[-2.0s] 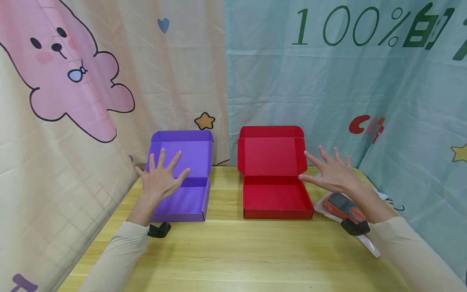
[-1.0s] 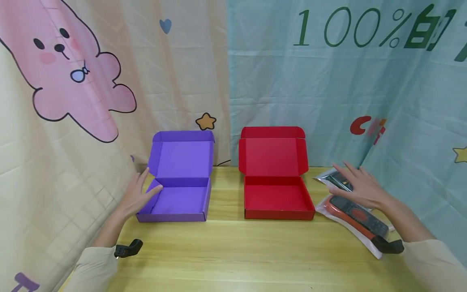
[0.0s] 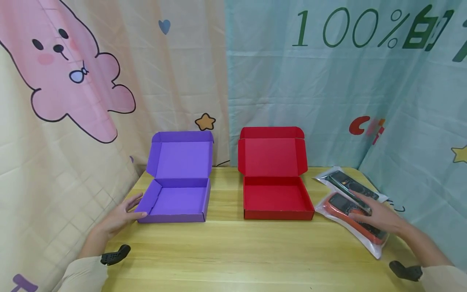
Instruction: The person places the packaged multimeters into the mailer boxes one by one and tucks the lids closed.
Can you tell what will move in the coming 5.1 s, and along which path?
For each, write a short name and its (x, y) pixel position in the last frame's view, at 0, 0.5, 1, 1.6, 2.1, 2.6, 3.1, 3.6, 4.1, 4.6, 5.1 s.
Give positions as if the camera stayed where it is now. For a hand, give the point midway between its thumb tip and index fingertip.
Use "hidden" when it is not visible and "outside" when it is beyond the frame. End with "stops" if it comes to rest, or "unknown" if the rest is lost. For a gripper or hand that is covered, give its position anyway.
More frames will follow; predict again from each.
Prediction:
orange multimeter in plastic bag: (353, 218) (353, 218) (354, 218) (356, 207) (347, 195) (329, 189) (311, 185) (291, 179) (272, 174) (254, 175) (235, 176)
right hand: (351, 205) (352, 215) (353, 216) (354, 208) (345, 195) (325, 190) (308, 187) (291, 181) (269, 177) (251, 176) (232, 179)

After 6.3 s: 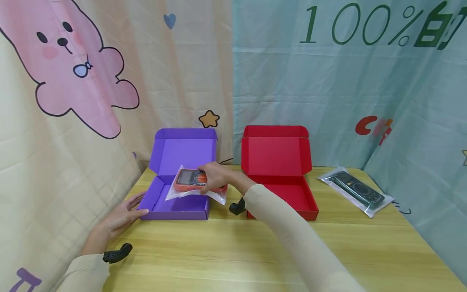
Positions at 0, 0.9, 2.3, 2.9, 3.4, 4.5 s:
orange multimeter in plastic bag: (198, 182) (179, 188) (179, 196) stops
left hand: (144, 202) (144, 203) (144, 203) (144, 182) (146, 168) (151, 164)
right hand: (195, 185) (176, 190) (177, 191) (190, 179) (203, 161) (209, 160)

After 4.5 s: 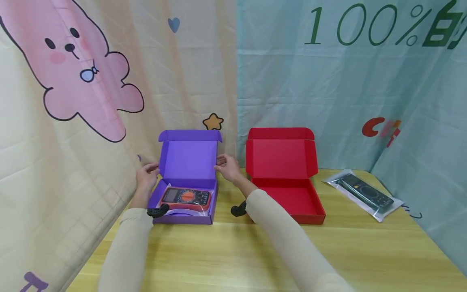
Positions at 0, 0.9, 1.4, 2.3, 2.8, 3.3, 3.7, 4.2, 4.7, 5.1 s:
purple mailer box: (187, 182) (185, 184) (183, 185) (181, 189) (181, 192) (180, 193) (180, 195) (179, 197) (180, 199) (180, 201)
left hand: (156, 167) (153, 175) (152, 179) (150, 185) (139, 179) (133, 180) (132, 184) (131, 192) (132, 199) (134, 207)
right hand: (213, 163) (210, 168) (208, 174) (208, 182) (204, 181) (204, 180) (205, 186) (204, 195) (204, 201) (204, 208)

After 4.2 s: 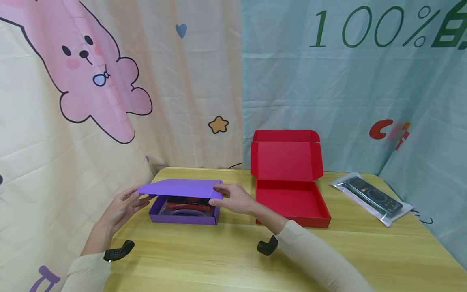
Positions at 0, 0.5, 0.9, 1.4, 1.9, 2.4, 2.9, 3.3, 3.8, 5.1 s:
left hand: (138, 191) (140, 198) (141, 206) (142, 210) (149, 208) (151, 210) (150, 210) (147, 215) (147, 218) (153, 208)
right hand: (209, 195) (209, 201) (209, 208) (209, 215) (209, 213) (203, 213) (196, 217) (196, 217) (195, 217) (209, 215)

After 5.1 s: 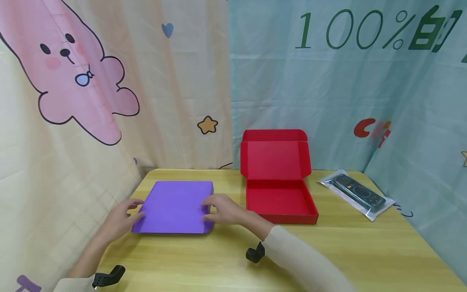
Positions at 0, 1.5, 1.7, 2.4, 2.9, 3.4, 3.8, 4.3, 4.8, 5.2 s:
left hand: (141, 211) (153, 213) (153, 213) (153, 213) (150, 216) (147, 218) (148, 219) (148, 218) (148, 217) (148, 212)
right hand: (199, 216) (200, 228) (200, 228) (201, 229) (198, 214) (195, 218) (196, 219) (196, 217) (196, 216) (195, 211)

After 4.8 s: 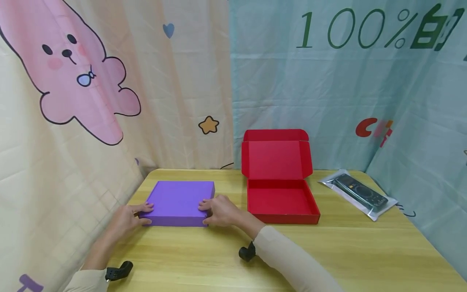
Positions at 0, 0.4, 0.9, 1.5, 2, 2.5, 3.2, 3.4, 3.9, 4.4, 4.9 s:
purple mailer box: (179, 204) (179, 198) (176, 192) stops
left hand: (150, 216) (150, 211) (147, 203) (149, 201) (160, 195) (170, 185) (190, 178) (194, 177) (203, 177) (219, 179) (231, 184)
right hand: (197, 215) (196, 210) (192, 203) (193, 202) (198, 194) (218, 186) (238, 180) (242, 180) (256, 178) (271, 179) (286, 179)

